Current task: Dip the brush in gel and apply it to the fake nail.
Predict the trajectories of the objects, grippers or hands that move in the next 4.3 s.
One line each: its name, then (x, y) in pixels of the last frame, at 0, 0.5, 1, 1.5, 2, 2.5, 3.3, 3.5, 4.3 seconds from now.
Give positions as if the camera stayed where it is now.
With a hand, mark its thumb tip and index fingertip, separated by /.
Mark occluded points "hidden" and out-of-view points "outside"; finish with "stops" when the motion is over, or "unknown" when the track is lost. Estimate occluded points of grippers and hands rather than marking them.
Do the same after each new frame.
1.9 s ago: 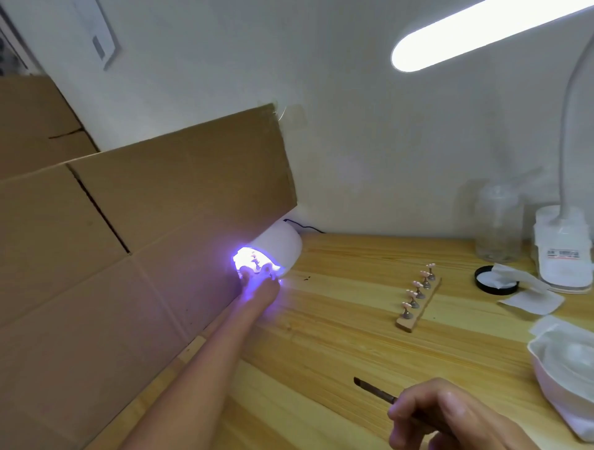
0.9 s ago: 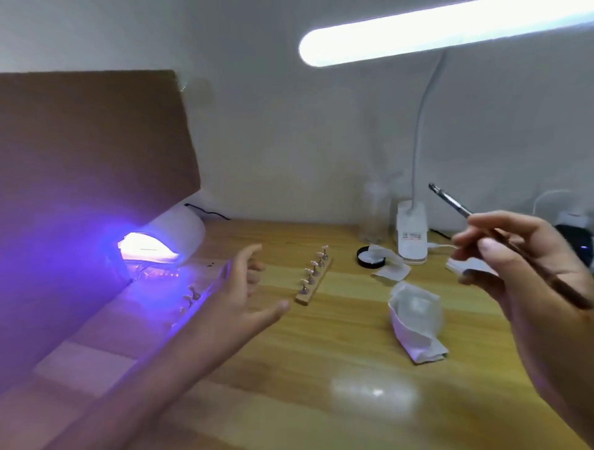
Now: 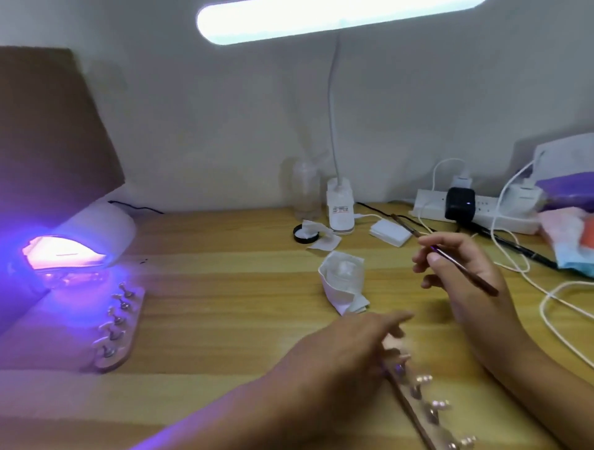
brown-handled nail brush: (457, 265) (457, 251) (451, 255) (441, 252) (437, 250) (437, 262) (417, 285) (426, 283) (452, 275)
tan nail stand holder strip: (420, 404) (456, 414) (420, 405) (419, 393) stops
gel jar wrapped in tissue: (343, 279) (343, 279) (343, 279) (343, 279) (343, 279) (351, 277) (368, 290) (364, 286) (357, 280)
pink fake nail on metal stand: (309, 308) (437, 355) (407, 345) (388, 328) (299, 260) (318, 262) (341, 276) (337, 272) (327, 265)
left hand: (402, 369)/(413, 323) (426, 337)/(435, 326) (414, 365)/(411, 339) (401, 335)/(398, 333) (312, 258)/(315, 259) (331, 263)/(331, 268) (349, 278)/(359, 273) (347, 271)/(356, 269) (340, 267)/(341, 271)
right hand: (428, 257)/(417, 242) (445, 249)/(433, 242) (438, 251)/(422, 246) (450, 244)/(421, 246) (434, 249)/(412, 249) (429, 259)/(404, 258) (402, 279)/(389, 291) (409, 278)/(394, 290) (432, 272)/(423, 286)

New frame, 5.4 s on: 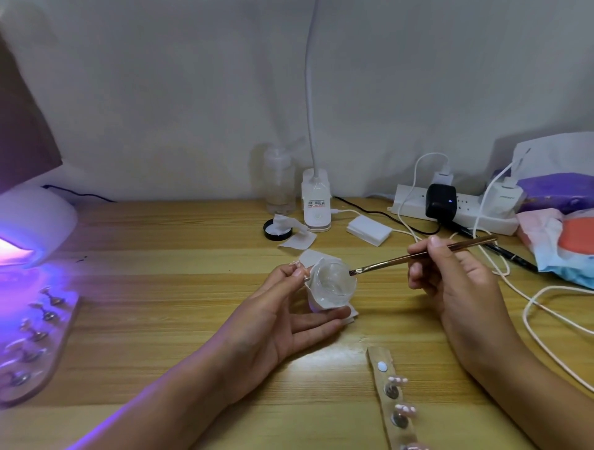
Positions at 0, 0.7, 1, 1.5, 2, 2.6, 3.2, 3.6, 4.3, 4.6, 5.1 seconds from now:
brown-handled nail brush: (423, 254) (432, 265) (436, 260) (421, 262) (411, 269) (410, 272) (417, 269) (413, 271) (409, 273) (409, 275) (433, 252)
pink fake nail on metal stand: (299, 268) (301, 269) (293, 268) (343, 307) (344, 312) (346, 318) (349, 319) (349, 320) (347, 320) (347, 320) (362, 326)
left hand: (315, 272)/(320, 273) (318, 272)/(320, 274) (307, 268)/(307, 270) (343, 315)/(347, 312) (346, 319)/(345, 319) (346, 325)/(344, 320) (347, 325)/(345, 322) (347, 328)/(347, 325) (345, 324)/(346, 322) (345, 324)/(346, 322) (368, 336)/(372, 328)
right hand: (434, 237)/(406, 248) (433, 260)/(411, 263) (446, 253)/(420, 256) (420, 257)/(407, 260) (409, 265)/(397, 266) (410, 264)/(399, 268) (411, 255)/(410, 253) (404, 256)/(408, 255) (402, 256)/(404, 258) (403, 258)/(402, 258) (435, 234)/(402, 244)

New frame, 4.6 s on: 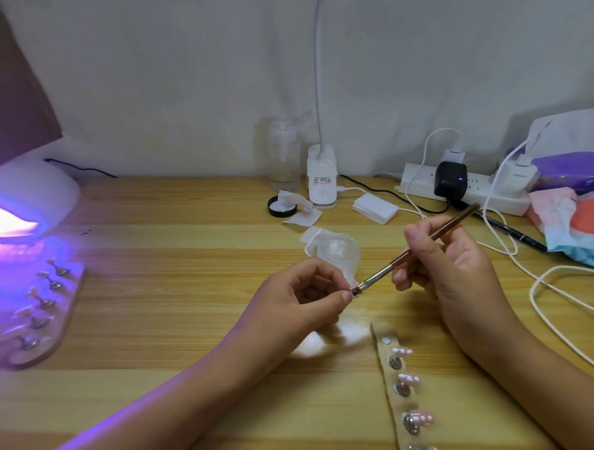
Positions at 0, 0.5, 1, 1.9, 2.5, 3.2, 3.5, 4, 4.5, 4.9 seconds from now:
brown-handled nail brush: (417, 249) (443, 226) (446, 225) (434, 225) (413, 241) (406, 265) (398, 263) (444, 232) (441, 233) (438, 240)
gel jar wrapped in tissue: (335, 254) (335, 254) (335, 254) (335, 254) (343, 259) (346, 263) (347, 265) (335, 258) (332, 256) (330, 255)
pink fake nail on metal stand: (353, 292) (368, 298) (391, 335) stops
pink fake nail on metal stand: (397, 357) (397, 357) (397, 357) (294, 243) (306, 246) (323, 252) (323, 252) (307, 241) (302, 237) (299, 236)
left hand: (350, 297)/(351, 295) (373, 309)/(378, 300) (391, 339)/(391, 329) (305, 255)/(312, 250) (313, 247)/(321, 245) (327, 260)/(342, 255) (328, 263)/(341, 253) (316, 246)/(327, 239) (315, 245)/(323, 238) (315, 243)/(316, 245)
right hand: (412, 231)/(411, 232) (446, 208)/(411, 218) (436, 212)/(411, 219) (432, 219)/(411, 218) (399, 243)/(378, 242) (384, 263)/(366, 260) (371, 261)/(363, 260) (435, 225)/(414, 236) (442, 233)/(418, 225) (434, 245)/(412, 240)

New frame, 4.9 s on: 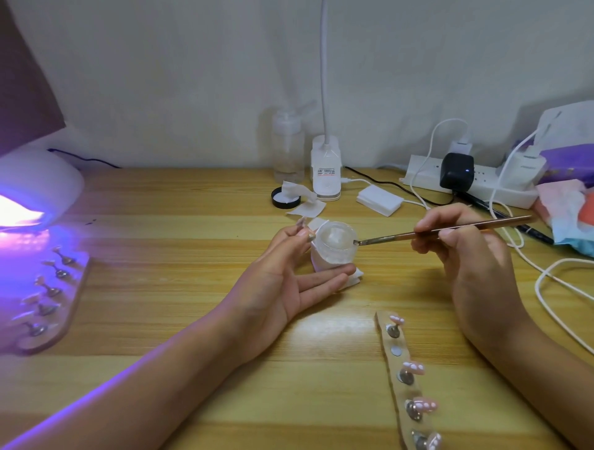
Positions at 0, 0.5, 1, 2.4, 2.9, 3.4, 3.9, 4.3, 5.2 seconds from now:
brown-handled nail brush: (444, 231) (440, 221) (432, 227) (433, 224) (428, 234) (433, 231) (438, 231) (436, 231) (426, 225)
pink fake nail on metal stand: (303, 226) (337, 254) (349, 262) (347, 264) (351, 264) (356, 271) (359, 272) (356, 268) (353, 269)
left hand: (319, 233)/(320, 235) (347, 265)/(346, 263) (353, 274)/(352, 268) (353, 273)/(356, 266) (356, 274)/(359, 271) (356, 275)/(359, 272) (356, 276)/(360, 274) (352, 275)/(359, 275) (350, 275)/(355, 272)
right hand: (440, 236)/(418, 231) (450, 200)/(426, 218) (424, 221)/(421, 222) (431, 218)/(411, 223) (425, 217)/(414, 234) (419, 221)/(412, 232) (422, 222)/(415, 233) (423, 222)/(413, 232) (417, 227)/(408, 222)

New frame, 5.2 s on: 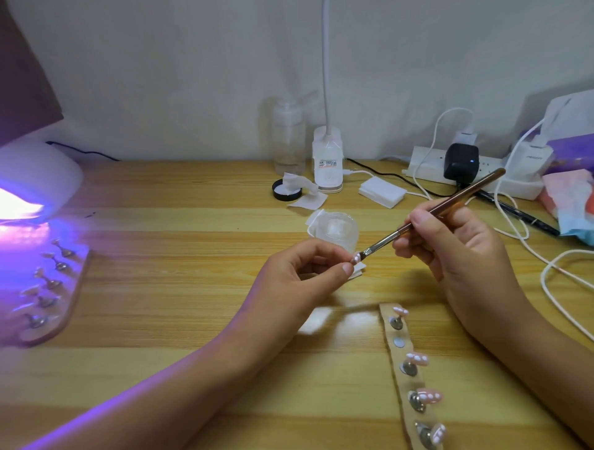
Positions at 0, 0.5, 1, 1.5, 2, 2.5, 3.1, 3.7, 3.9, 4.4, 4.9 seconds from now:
brown-handled nail brush: (431, 214) (441, 212) (452, 204) (442, 208) (442, 208) (456, 203) (445, 219) (425, 228) (425, 232) (438, 231) (468, 214)
gel jar wrapped in tissue: (334, 231) (334, 231) (334, 231) (334, 231) (334, 231) (334, 231) (334, 236) (347, 241) (350, 243) (348, 243) (344, 241)
pink fake nail on metal stand: (355, 260) (357, 264) (368, 275) (403, 331) stops
pink fake nail on metal stand: (412, 364) (412, 364) (412, 364) (412, 364) (415, 362) (398, 312) (299, 215) (323, 225) (324, 224) (321, 220) (314, 219)
left hand: (353, 266)/(358, 263) (354, 268)/(360, 265) (384, 283)/(374, 281) (408, 334)/(406, 324) (424, 372)/(432, 353) (399, 317)/(415, 310) (303, 219)/(317, 223) (328, 233)/(339, 241) (328, 235)/(340, 241) (323, 231)/(335, 239) (320, 227)/(334, 229)
right hand: (422, 216)/(412, 212) (428, 216)/(418, 210) (435, 201)/(431, 198) (428, 203)/(424, 201) (427, 205)/(422, 203) (431, 204)/(428, 198) (416, 222)/(398, 216) (395, 233)/(378, 234) (394, 237)/(379, 232) (410, 232)/(391, 236) (445, 219)/(429, 224)

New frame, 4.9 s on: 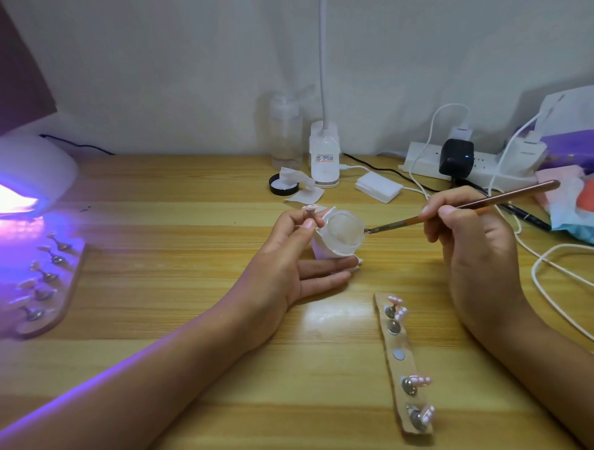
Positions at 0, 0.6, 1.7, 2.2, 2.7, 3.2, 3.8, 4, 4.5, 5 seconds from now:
brown-handled nail brush: (461, 208) (439, 200) (437, 216) (438, 216) (437, 209) (436, 209) (442, 220) (453, 208) (442, 194) (429, 219)
pink fake nail on metal stand: (310, 212) (312, 213) (364, 260) (361, 261) (363, 261) (363, 260) (366, 264) (364, 261) (364, 254) (365, 264)
left hand: (316, 221)/(330, 222) (317, 220)/(330, 221) (364, 269)/(367, 266) (362, 272)/(361, 269) (364, 271)/(363, 269) (361, 272)/(360, 273) (363, 273)/(363, 272) (363, 271)/(360, 269) (361, 265)/(362, 264) (361, 271)/(364, 268)
right hand: (439, 213)/(423, 218) (431, 194)/(415, 196) (430, 215)/(423, 219) (424, 219)/(416, 220) (431, 193)/(423, 210) (425, 199)/(413, 204) (431, 218)/(421, 219) (444, 196)/(427, 210) (439, 185)/(434, 189) (429, 204)/(427, 210)

